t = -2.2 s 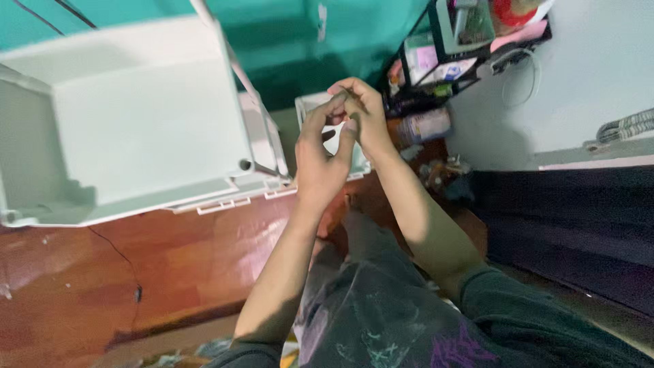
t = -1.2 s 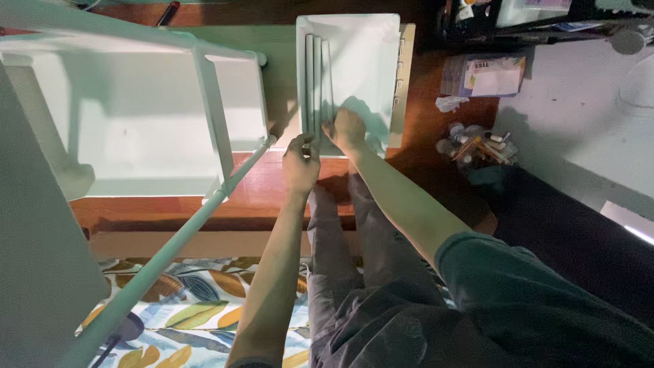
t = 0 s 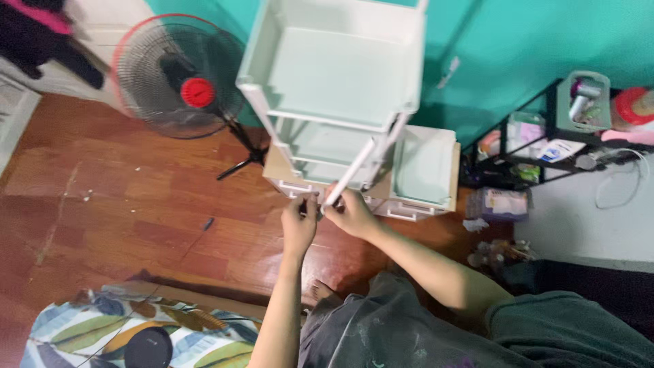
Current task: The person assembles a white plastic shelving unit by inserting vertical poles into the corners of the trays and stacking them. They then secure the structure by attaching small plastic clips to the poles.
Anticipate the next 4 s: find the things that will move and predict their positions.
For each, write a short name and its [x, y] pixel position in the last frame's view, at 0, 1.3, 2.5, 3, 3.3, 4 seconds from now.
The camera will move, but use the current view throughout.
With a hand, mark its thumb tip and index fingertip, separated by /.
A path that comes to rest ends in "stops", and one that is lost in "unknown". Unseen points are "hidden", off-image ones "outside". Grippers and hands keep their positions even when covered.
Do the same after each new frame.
white plastic pole: [349, 174] outside outside outside outside outside
left hand: [315, 197]/[317, 201] [217, 4]/outside [238, 22]/outside [244, 25]/outside [234, 16]/outside [231, 13]/outside
right hand: [326, 208]/[328, 201] outside outside outside outside outside

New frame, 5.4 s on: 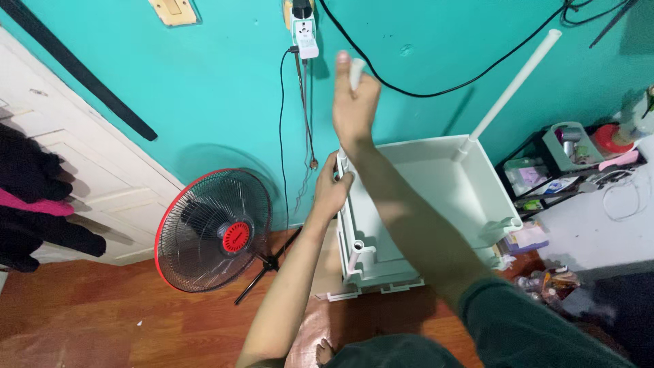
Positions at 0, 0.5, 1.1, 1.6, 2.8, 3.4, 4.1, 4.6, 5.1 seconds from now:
white plastic pole: [350, 110] [352, 108] [354, 111] [337, 113] stops
white plastic pole: hidden hidden hidden hidden hidden hidden [452, 233] [460, 231] [509, 199]
left hand: [350, 173]/[344, 150] [351, 174]/[346, 151] [349, 174]/[342, 150] [337, 169]/[324, 147] [517, 289]/[519, 285] [503, 274]/[502, 273] [478, 265]/[469, 252] [475, 275]/[460, 258] [511, 236]/[502, 226]
right hand: [342, 52]/[348, 93] [344, 46]/[350, 83] [348, 56]/[351, 95] [326, 115]/[342, 90] [547, 288]/[540, 285] [541, 262]/[535, 264] [468, 256]/[468, 256] [467, 260]/[469, 257] [499, 220]/[498, 211]

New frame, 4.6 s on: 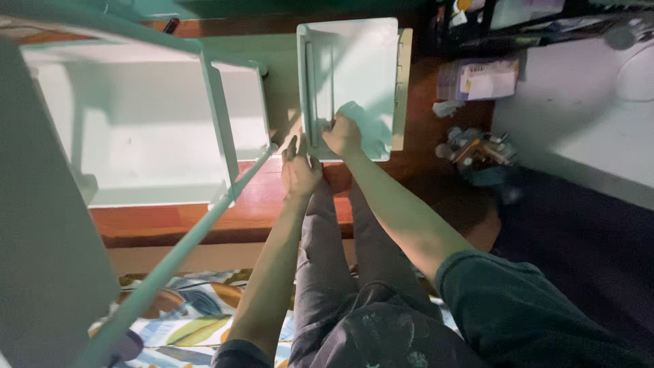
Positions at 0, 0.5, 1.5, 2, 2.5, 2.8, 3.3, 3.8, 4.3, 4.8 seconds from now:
white plastic pole: [327, 86] [364, 61] outside hidden hidden hidden hidden hidden hidden hidden
left hand: [311, 158]/[301, 133] [297, 154]/[293, 133] [82, 246]/[16, 253] [76, 239]/[23, 233] [82, 233]/[21, 219] [101, 221]/[45, 198] [103, 229]/[42, 207] [104, 227]/[45, 208] [105, 229]/[48, 211] [113, 223]/[56, 204]
right hand: [322, 130]/[330, 125] [326, 105]/[339, 82] outside unknown

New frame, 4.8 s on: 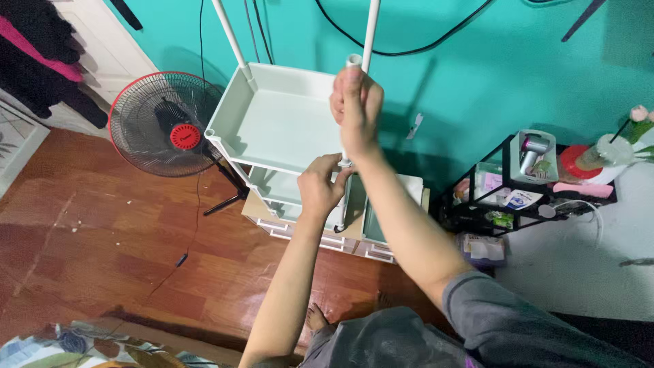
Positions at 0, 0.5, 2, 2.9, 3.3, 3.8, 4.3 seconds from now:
white plastic pole: [349, 107] [343, 112] hidden hidden [331, 104] stops
white plastic pole: hidden hidden [362, 208] [384, 206] [342, 218] [271, 187] [228, 73]
left hand: [352, 169]/[339, 156] [346, 167]/[340, 157] [370, 254]/[356, 233] [366, 235]/[357, 224] [321, 234]/[324, 229] [224, 221]/[231, 217] [213, 151]/[172, 111]
right hand: [355, 72]/[346, 100] [342, 84]/[335, 105] [359, 232]/[361, 234] [378, 227]/[376, 223] [333, 241]/[333, 228] [242, 217]/[242, 215] [200, 109]/[214, 89]

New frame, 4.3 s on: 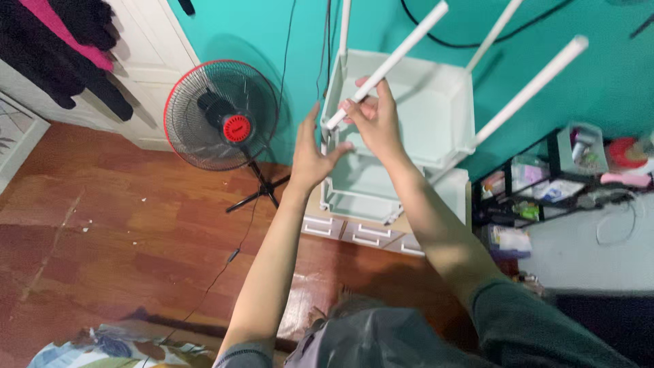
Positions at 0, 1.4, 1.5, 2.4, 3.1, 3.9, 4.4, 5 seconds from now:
white plastic pole: [386, 66] [342, 76] [337, 75] [338, 82] [331, 79] [331, 83] stops
left hand: [352, 145]/[316, 102] [346, 149]/[320, 90] [345, 149]/[320, 91] [345, 149]/[326, 97] [345, 149]/[327, 100] [343, 151]/[325, 106] [340, 150]/[327, 111] [341, 149]/[329, 113]
right hand: [350, 102]/[361, 82] [338, 17]/[326, 48] [308, 2]/[327, 41] [312, 3]/[324, 39] outside/[330, 38] [323, 9]/[319, 52] [330, 14]/[326, 54] [323, 11]/[319, 57]

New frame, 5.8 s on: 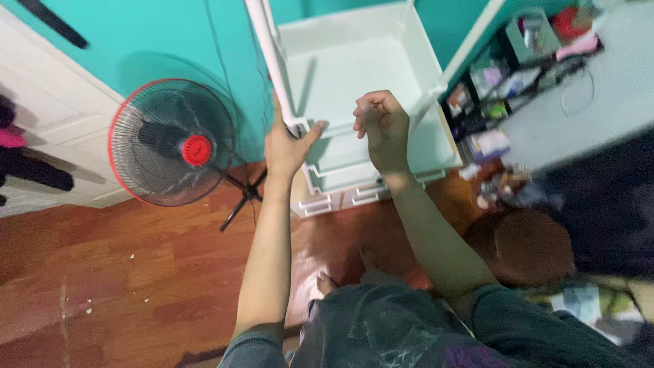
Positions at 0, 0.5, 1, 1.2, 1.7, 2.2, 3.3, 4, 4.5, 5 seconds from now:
white plastic tray: [433, 141] [433, 141] [433, 141] [433, 141] [419, 123] [424, 122] [521, 142] [514, 141] [559, 115] outside
left hand: [322, 127]/[282, 97] [367, 183]/[354, 172] [442, 158]/[440, 155] [447, 148]/[445, 147] [413, 159]/[395, 158] [421, 163]/[413, 163] [484, 152]/[465, 135] [467, 156]/[464, 152] [522, 149]/[492, 120] outside
right hand: [364, 103]/[359, 106] [415, 180]/[412, 185] [468, 160]/[465, 162] [477, 153]/[474, 155] [463, 148]/[463, 147] [470, 148]/[466, 149] [539, 178]/[531, 176] [608, 182]/[587, 169] outside/[636, 154] outside

